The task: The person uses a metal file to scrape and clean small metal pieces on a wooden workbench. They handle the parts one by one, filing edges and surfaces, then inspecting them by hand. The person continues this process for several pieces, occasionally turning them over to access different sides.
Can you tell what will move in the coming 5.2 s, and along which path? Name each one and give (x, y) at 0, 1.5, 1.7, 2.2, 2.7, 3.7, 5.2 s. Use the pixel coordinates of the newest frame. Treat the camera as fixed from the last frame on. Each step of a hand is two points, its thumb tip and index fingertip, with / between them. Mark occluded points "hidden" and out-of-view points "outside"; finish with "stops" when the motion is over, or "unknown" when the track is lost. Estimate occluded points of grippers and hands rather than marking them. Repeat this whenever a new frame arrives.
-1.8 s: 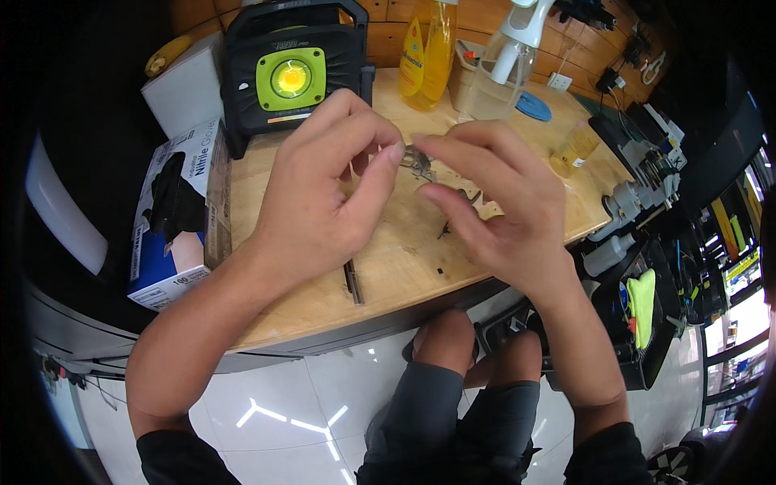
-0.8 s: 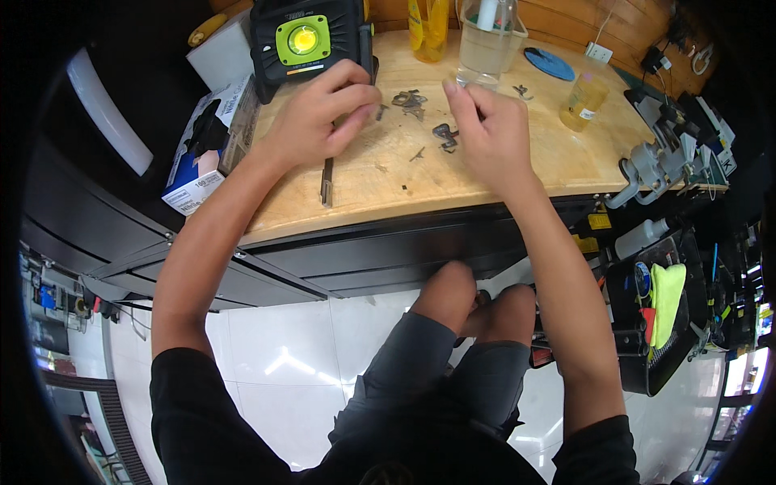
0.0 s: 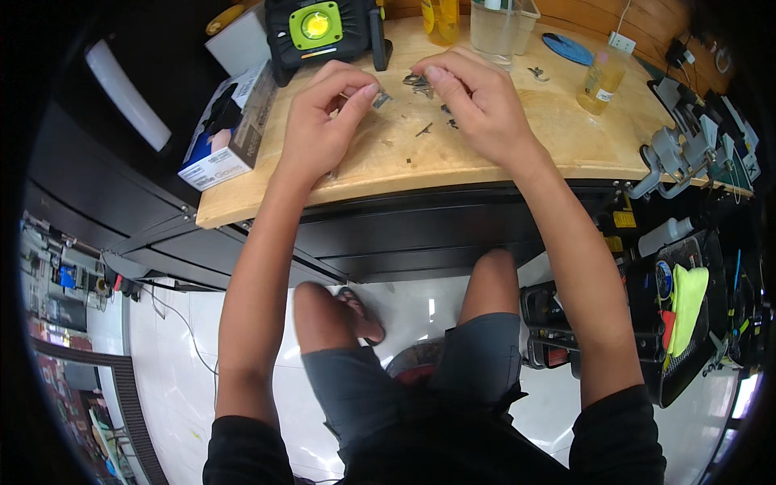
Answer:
small metal letter-shaped piece: (381, 99) (426, 105) (430, 102) (414, 112) (407, 107) stops
left hand: (372, 92)/(377, 91) (412, 117)/(412, 111) (413, 120)/(409, 117) (381, 109)/(370, 98) (398, 139)/(417, 95) (398, 135)/(410, 99) (395, 129)/(417, 102)
right hand: (425, 81)/(419, 76) (423, 105)/(440, 132) (427, 104)/(437, 137) (420, 99)/(425, 139) (410, 92)/(408, 130) (414, 126)/(412, 112) (409, 119)/(406, 103)

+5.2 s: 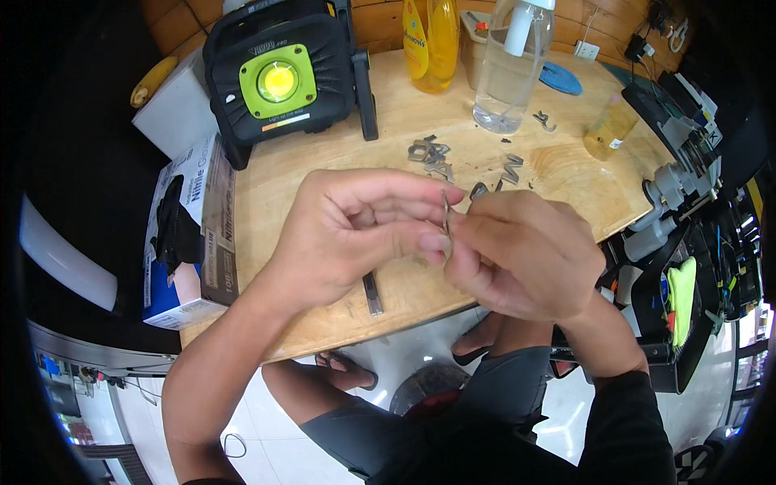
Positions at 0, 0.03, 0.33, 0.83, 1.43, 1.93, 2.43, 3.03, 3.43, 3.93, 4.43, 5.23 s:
slim metal file-like blade tool with black end: (370, 284) (370, 284) (370, 284) (370, 284) (370, 284) (343, 254) (416, 253) (455, 226) (424, 233) (420, 244) (427, 242) (418, 246)
small metal letter-shaped piece: (446, 216) (445, 218) (444, 217) (443, 229) (363, 215) (355, 289) (350, 296) (357, 266) (352, 264) (355, 264) (367, 259) (369, 259)
left hand: (433, 245)/(448, 197) (432, 246)/(446, 197) (433, 245)/(446, 192) (431, 253)/(441, 202) (354, 227)/(348, 215) (338, 315)/(343, 301) (332, 317)/(332, 279) (346, 283)/(342, 255) (334, 263)/(337, 255) (337, 278)/(346, 259) (343, 269)/(349, 260) (345, 272)/(348, 262)
right hand: (452, 231)/(460, 222) (452, 233)/(460, 223) (452, 231)/(456, 226) (452, 231)/(460, 221) (430, 272)/(437, 259) (391, 287)/(409, 271) (491, 274)/(465, 249) (514, 252)/(499, 226) (478, 236)/(466, 218) (486, 243)/(474, 228) (488, 238)/(481, 225) (482, 243)/(474, 228)

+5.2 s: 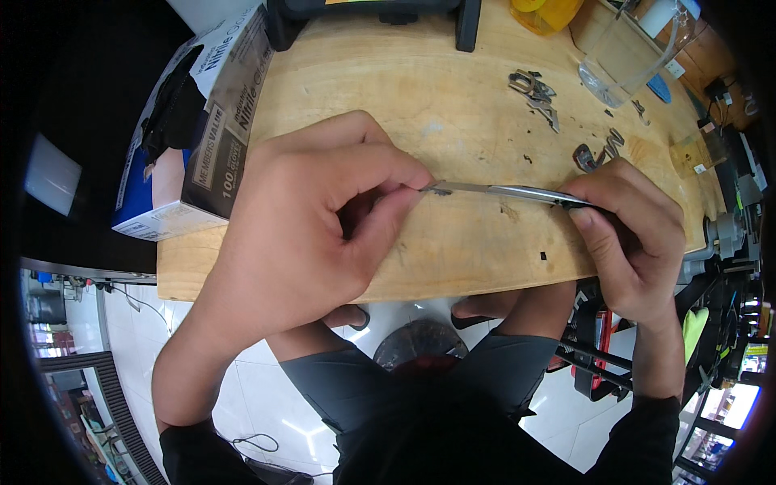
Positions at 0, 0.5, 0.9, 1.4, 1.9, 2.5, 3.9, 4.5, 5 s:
slim metal file-like blade tool with black end: (519, 192) (521, 195) (525, 195) (530, 198) (533, 207) (534, 206) (537, 206) (536, 207) (541, 212)
left hand: (400, 199)/(408, 186) (402, 194)/(412, 185) (405, 196)/(416, 189) (401, 187)/(421, 186) stops
right hand: (577, 215)/(573, 193) (580, 214)/(573, 193) (580, 212)/(574, 192) (583, 218)/(577, 197) (585, 223)/(581, 200) (584, 227)/(577, 202) (587, 228)/(584, 206) stops

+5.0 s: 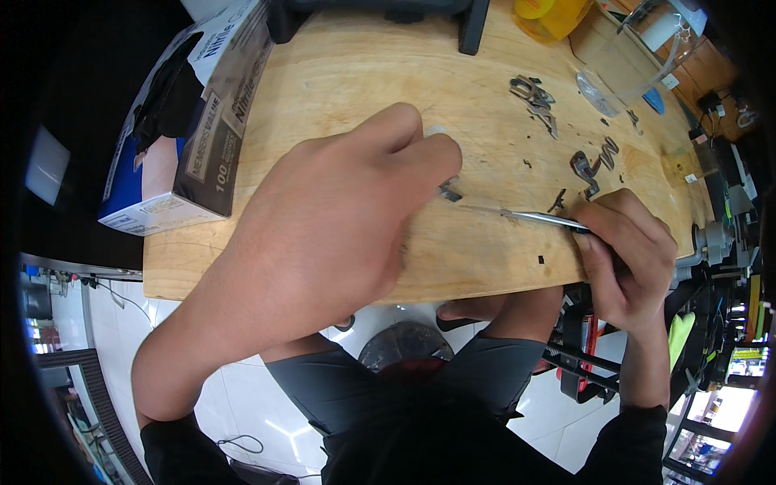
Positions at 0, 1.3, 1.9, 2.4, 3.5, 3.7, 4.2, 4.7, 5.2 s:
left hand: (392, 185)/(421, 183) (384, 198)/(429, 185) (391, 189)/(423, 187) (386, 197)/(428, 190) (398, 201)/(429, 185) (397, 201)/(430, 188) (395, 200)/(430, 191) (394, 202)/(430, 189) (400, 195)/(423, 190)

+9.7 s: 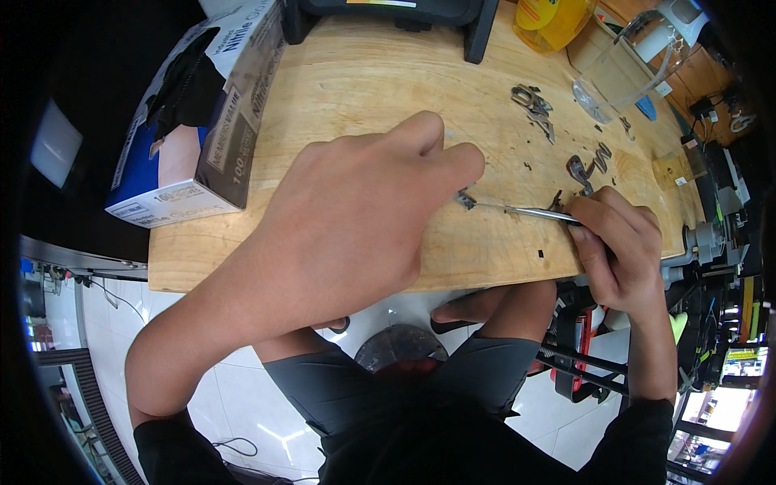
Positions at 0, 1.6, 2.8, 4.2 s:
small metal letter-shaped piece: (466, 199) (464, 199) (460, 186) (496, 197)
left hand: (411, 199)/(441, 184) (405, 196)/(436, 186) (416, 188)/(428, 178) (488, 191)/(468, 183)

